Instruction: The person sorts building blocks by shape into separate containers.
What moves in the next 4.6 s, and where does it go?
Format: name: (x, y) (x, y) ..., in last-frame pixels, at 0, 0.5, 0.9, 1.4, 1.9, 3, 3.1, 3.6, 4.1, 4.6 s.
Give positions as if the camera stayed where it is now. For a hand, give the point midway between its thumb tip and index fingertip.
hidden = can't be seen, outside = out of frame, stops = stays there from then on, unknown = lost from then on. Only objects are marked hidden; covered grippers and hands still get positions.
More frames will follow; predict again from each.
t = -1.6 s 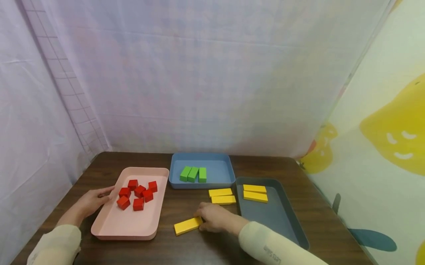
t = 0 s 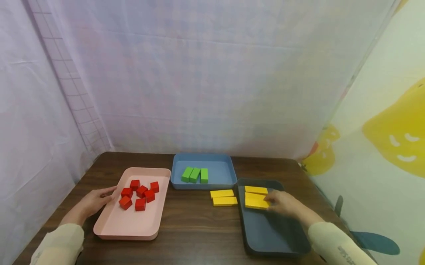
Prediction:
long yellow block: (225, 201) (225, 201) (225, 201) (225, 201) (222, 202) (217, 208) (218, 204) (247, 192) (255, 212) (256, 211)
right hand: (270, 203) (268, 199) (257, 194) (235, 197) (231, 208) (227, 205) (228, 202) (254, 192) (263, 209) (262, 204)

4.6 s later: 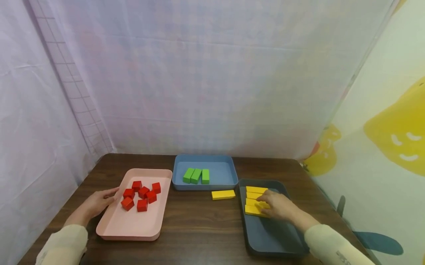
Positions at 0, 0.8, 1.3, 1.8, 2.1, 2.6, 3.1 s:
long yellow block: (223, 194) (223, 194) (218, 198) (216, 203) (217, 201) (246, 196) (261, 220)
right hand: (263, 204) (237, 193) (228, 199) (226, 203) (227, 200) (253, 197) (268, 218)

